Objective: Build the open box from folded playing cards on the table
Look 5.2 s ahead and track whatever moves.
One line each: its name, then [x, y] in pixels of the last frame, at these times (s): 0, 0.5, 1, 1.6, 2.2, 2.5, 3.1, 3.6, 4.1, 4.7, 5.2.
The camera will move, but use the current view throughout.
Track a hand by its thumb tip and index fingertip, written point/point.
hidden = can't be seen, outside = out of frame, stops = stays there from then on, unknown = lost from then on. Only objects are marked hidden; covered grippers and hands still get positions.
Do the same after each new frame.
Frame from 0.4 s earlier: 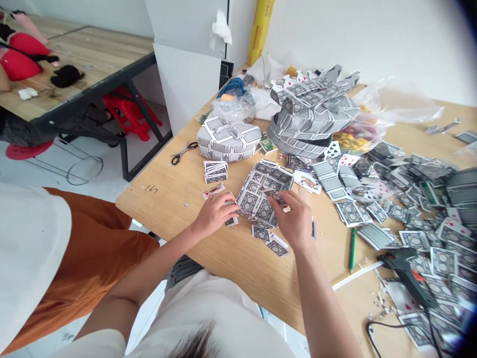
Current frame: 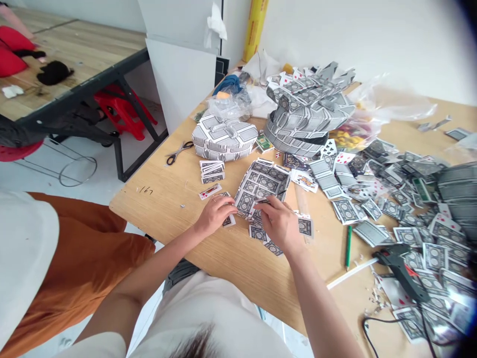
open box of playing cards: [263, 190] [263, 189] [263, 187] [264, 186] [261, 185] [262, 185] [259, 185] stops
folded playing card strip: [247, 214] [243, 212] [244, 211] [244, 211] [242, 202] [240, 194] [242, 200] [240, 200] stops
left hand: [235, 211]/[238, 212] [237, 210]/[237, 211] [238, 207]/[237, 209] [237, 208]/[237, 208] [229, 194]/[230, 188] [238, 196]/[236, 189] [231, 187]/[230, 183] [237, 209]/[239, 191] stops
right hand: [264, 209]/[254, 209] [243, 211]/[244, 214] [243, 211]/[245, 216] [245, 213]/[245, 214] [243, 205]/[238, 202] [237, 205]/[230, 205] [250, 207]/[244, 192] [248, 205]/[242, 194] [245, 206]/[238, 196] [243, 206]/[234, 195] [241, 204]/[233, 194]

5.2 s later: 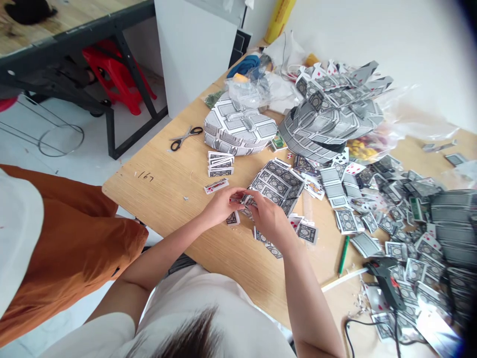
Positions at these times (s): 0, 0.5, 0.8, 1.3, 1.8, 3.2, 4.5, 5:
folded playing card strip: [248, 201] [248, 204] [248, 203] [253, 198] [234, 177] [235, 190] [237, 190] [234, 178]
left hand: [243, 207]/[249, 193] [243, 208]/[248, 196] [243, 207]/[248, 196] [240, 200]/[243, 198] [230, 174]/[226, 172] [232, 201]/[230, 187] [247, 205]/[240, 186] [242, 185]/[241, 180]
right hand: [252, 206]/[244, 194] [253, 206]/[243, 198] [252, 207]/[242, 197] [253, 203]/[258, 188] [232, 180]/[230, 180] [240, 190]/[234, 188] [246, 196]/[241, 197] [269, 195]/[264, 188]

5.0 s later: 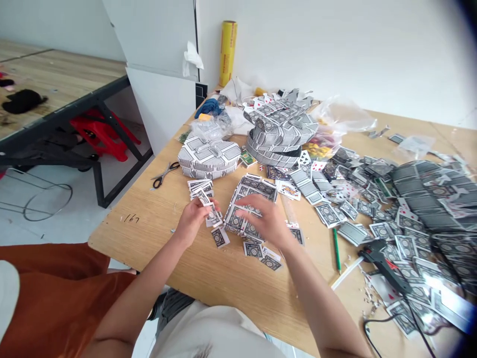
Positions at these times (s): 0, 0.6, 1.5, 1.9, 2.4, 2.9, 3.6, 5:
folded playing card strip: [206, 202] [246, 172] [247, 173] [246, 173] [245, 173] [246, 173] [250, 175] [252, 179]
left hand: [213, 207]/[214, 202] [245, 177]/[242, 174] [253, 175]/[252, 175] [252, 175]/[251, 175] [252, 173]/[251, 176] [251, 174]/[250, 175] [252, 173]/[250, 174] [252, 182]/[254, 181]
right hand: [237, 210]/[234, 204] [255, 178]/[252, 177] [253, 176]/[251, 177] [252, 175]/[251, 177] [253, 175]/[251, 176] [250, 174]/[254, 174] [253, 178]/[256, 174] [254, 184]/[256, 178]

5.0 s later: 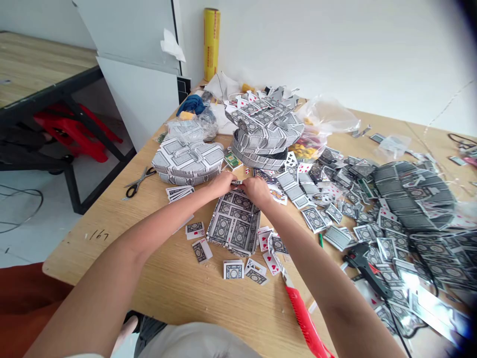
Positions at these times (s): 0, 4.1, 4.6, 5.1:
folded playing card strip: [237, 184] [231, 176] stops
left hand: [236, 188]/[238, 186] [235, 173]/[234, 173] [235, 178]/[234, 178] [236, 177]/[234, 178]
right hand: [239, 190]/[241, 183] [236, 182]/[234, 184] stops

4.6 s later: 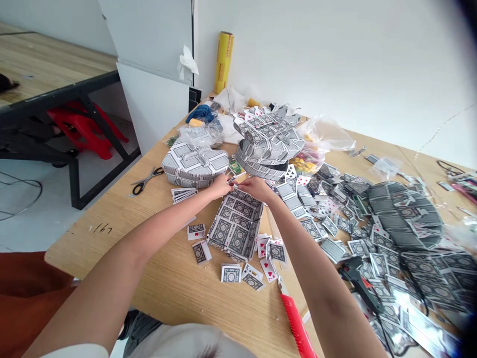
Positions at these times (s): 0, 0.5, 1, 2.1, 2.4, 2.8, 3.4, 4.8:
folded playing card strip: [235, 183] [234, 184] [235, 184] [235, 182] [235, 183] [234, 183] [235, 185] [242, 191]

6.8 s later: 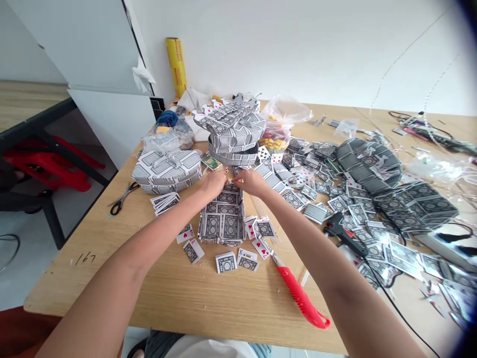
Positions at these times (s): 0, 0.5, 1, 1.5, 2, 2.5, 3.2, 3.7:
folded playing card strip: [231, 180] [231, 181] [233, 181] [201, 232] [197, 230] [190, 228] [196, 222] [187, 214]
right hand: [235, 184]/[237, 180] [236, 184]/[237, 184] [238, 181]/[239, 183] [197, 244]/[190, 232] [205, 238]/[201, 227] [199, 238]/[195, 227] [199, 230]/[200, 220] [190, 225]/[192, 214]

